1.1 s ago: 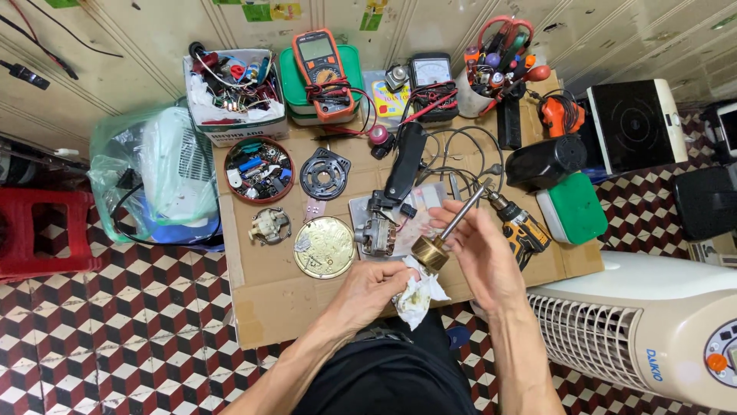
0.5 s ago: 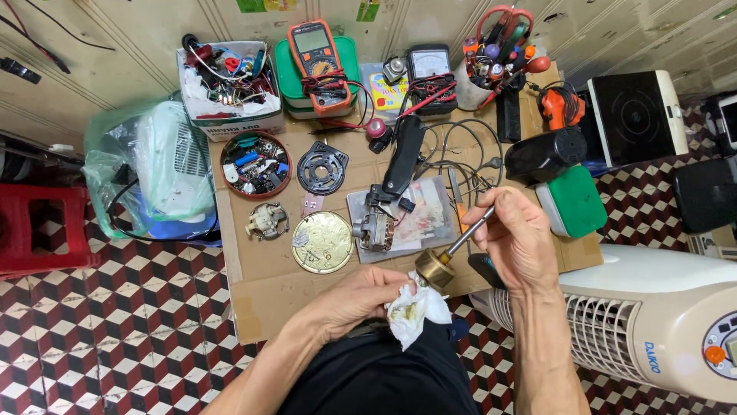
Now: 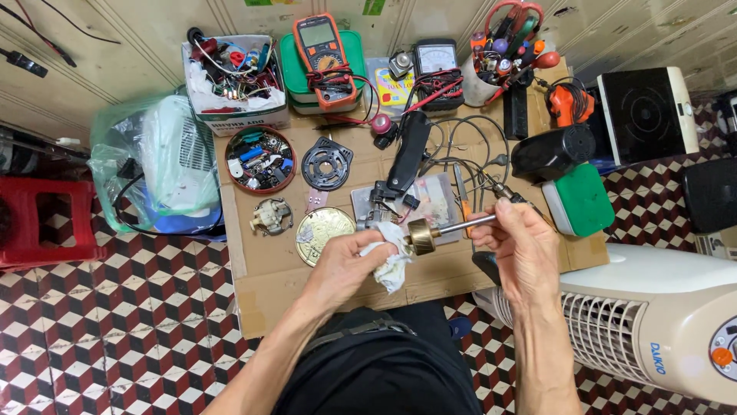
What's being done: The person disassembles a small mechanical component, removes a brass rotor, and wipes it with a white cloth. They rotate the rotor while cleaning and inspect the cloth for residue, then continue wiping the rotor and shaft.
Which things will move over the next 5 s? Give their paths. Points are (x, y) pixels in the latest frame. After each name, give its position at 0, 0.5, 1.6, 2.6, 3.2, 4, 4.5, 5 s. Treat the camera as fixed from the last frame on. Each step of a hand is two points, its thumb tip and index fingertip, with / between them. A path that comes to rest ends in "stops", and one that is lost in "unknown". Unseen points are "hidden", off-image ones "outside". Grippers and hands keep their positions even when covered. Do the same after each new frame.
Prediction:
brass rotor with steel shaft: (421, 236) (398, 233) (385, 216) (377, 217) (382, 217) stops
white cloth: (389, 254) (346, 217) (378, 213) (374, 214) (378, 215) (378, 222) stops
left hand: (391, 250)/(400, 247) (349, 200)/(359, 198) (365, 211)/(386, 200) (340, 203)/(386, 199) (351, 202)/(395, 197) (349, 205)/(392, 198) stops
right hand: (507, 205)/(495, 211) (447, 268)/(435, 273) (405, 268)/(388, 275) (410, 253)/(390, 273) (414, 250)/(391, 268) (410, 253)/(396, 260) stops

